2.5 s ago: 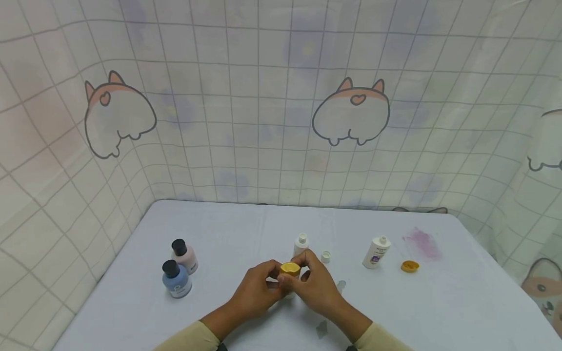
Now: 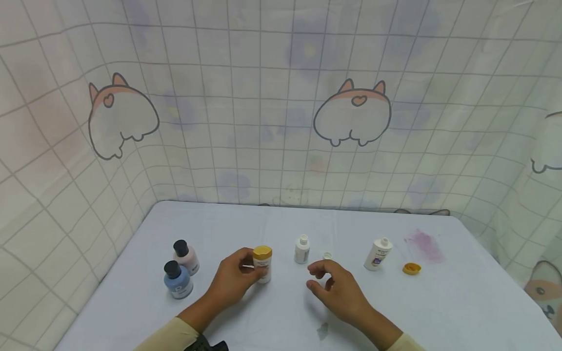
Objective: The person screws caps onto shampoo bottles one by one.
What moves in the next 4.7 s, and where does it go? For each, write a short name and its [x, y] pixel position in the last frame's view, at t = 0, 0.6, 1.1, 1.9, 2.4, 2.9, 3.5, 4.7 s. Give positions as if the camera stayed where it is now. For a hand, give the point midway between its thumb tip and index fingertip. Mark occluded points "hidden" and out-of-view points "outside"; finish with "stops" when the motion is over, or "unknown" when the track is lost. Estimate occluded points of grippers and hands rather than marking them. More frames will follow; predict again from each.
white shampoo bottle with purple label: [263, 269] [253, 262] [243, 255] [233, 249] stops
yellow oval cap: [263, 253] [252, 246] [241, 240] [231, 235] stops
left hand: [265, 259] [254, 253] [244, 247] [235, 242] [231, 242] [230, 239] [227, 228] [264, 244]
right hand: [306, 273] [310, 272] [314, 272] [320, 271] [323, 269] [327, 269] [328, 269] [330, 262]

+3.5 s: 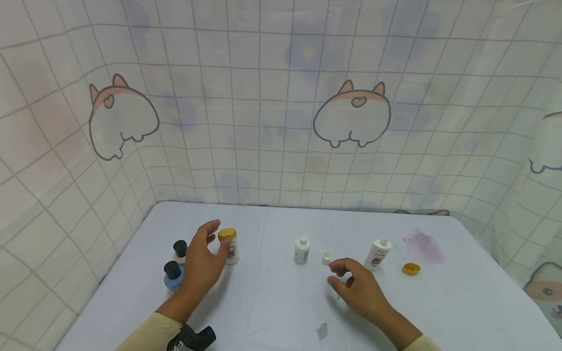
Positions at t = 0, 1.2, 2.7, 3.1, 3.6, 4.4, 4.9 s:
small white bottle: [302, 251] [302, 251] [302, 251] [301, 250] [302, 249] [301, 259] [300, 271]
small white cap: [327, 258] [327, 258] [327, 258] [328, 258] [329, 257] [328, 262] [323, 269]
left hand: [226, 228] [263, 244] [294, 251] [299, 248] [302, 244] [302, 257] [301, 268]
right hand: [327, 269] [329, 263] [326, 254] [325, 253] [324, 254] [324, 259] [319, 267]

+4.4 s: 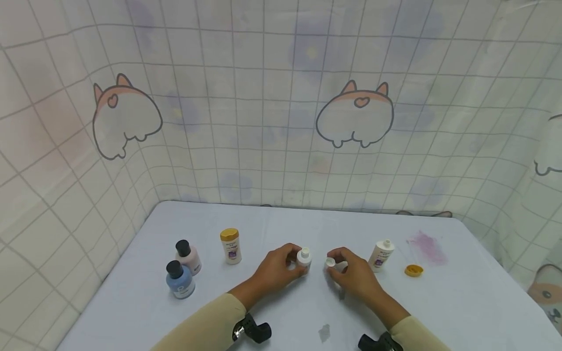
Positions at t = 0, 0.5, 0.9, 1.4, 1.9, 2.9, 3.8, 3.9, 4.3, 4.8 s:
small white bottle: [303, 259] [302, 272] [301, 277] stops
small white cap: [330, 262] [326, 270] [322, 275] [319, 275] [314, 273] [311, 269] [303, 267] stops
left hand: [304, 257] [303, 268] [302, 275] stops
right hand: [326, 259] [321, 268] [318, 272] [315, 272] [310, 270] [305, 265] [296, 266] [296, 266] [298, 267] [303, 268]

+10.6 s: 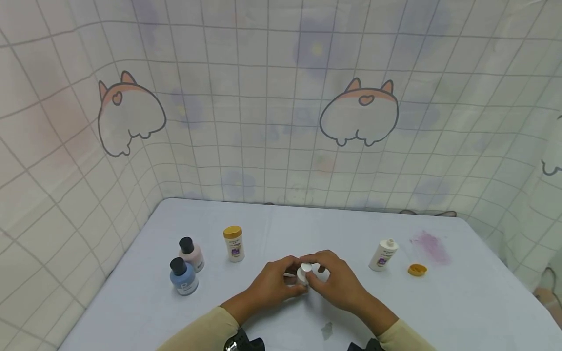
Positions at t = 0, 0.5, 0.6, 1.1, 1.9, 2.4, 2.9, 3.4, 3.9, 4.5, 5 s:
small white bottle: [303, 276] [303, 276] [303, 276] [303, 277] [303, 275] [298, 268] [290, 259] [285, 254] stops
small white cap: [306, 267] [306, 267] [306, 267] [306, 268] [306, 266] [299, 256] [289, 246] [285, 241] stops
left hand: [305, 274] [306, 274] [306, 274] [305, 273] [306, 273] [299, 262] [290, 253] [285, 248] [283, 246] [283, 242] [287, 238]
right hand: [301, 265] [302, 266] [301, 265] [300, 265] [301, 263] [311, 263] [314, 264] [318, 265] [322, 267] [332, 270] [343, 272]

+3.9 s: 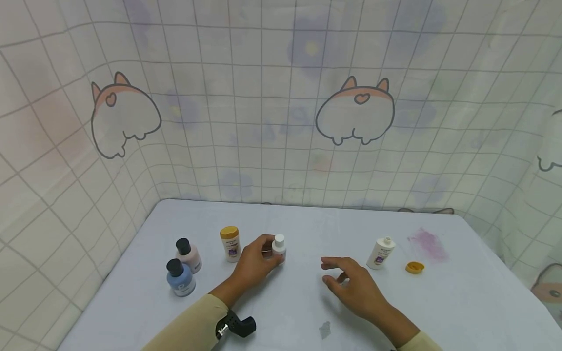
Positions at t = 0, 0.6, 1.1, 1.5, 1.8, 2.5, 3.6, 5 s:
left hand: [280, 246] [280, 242] [284, 238] [291, 238] [303, 247] [325, 266] [342, 254] [364, 254]
right hand: [319, 266] [329, 270] [340, 271] [352, 272] [361, 271] [384, 270] [402, 260] [407, 267]

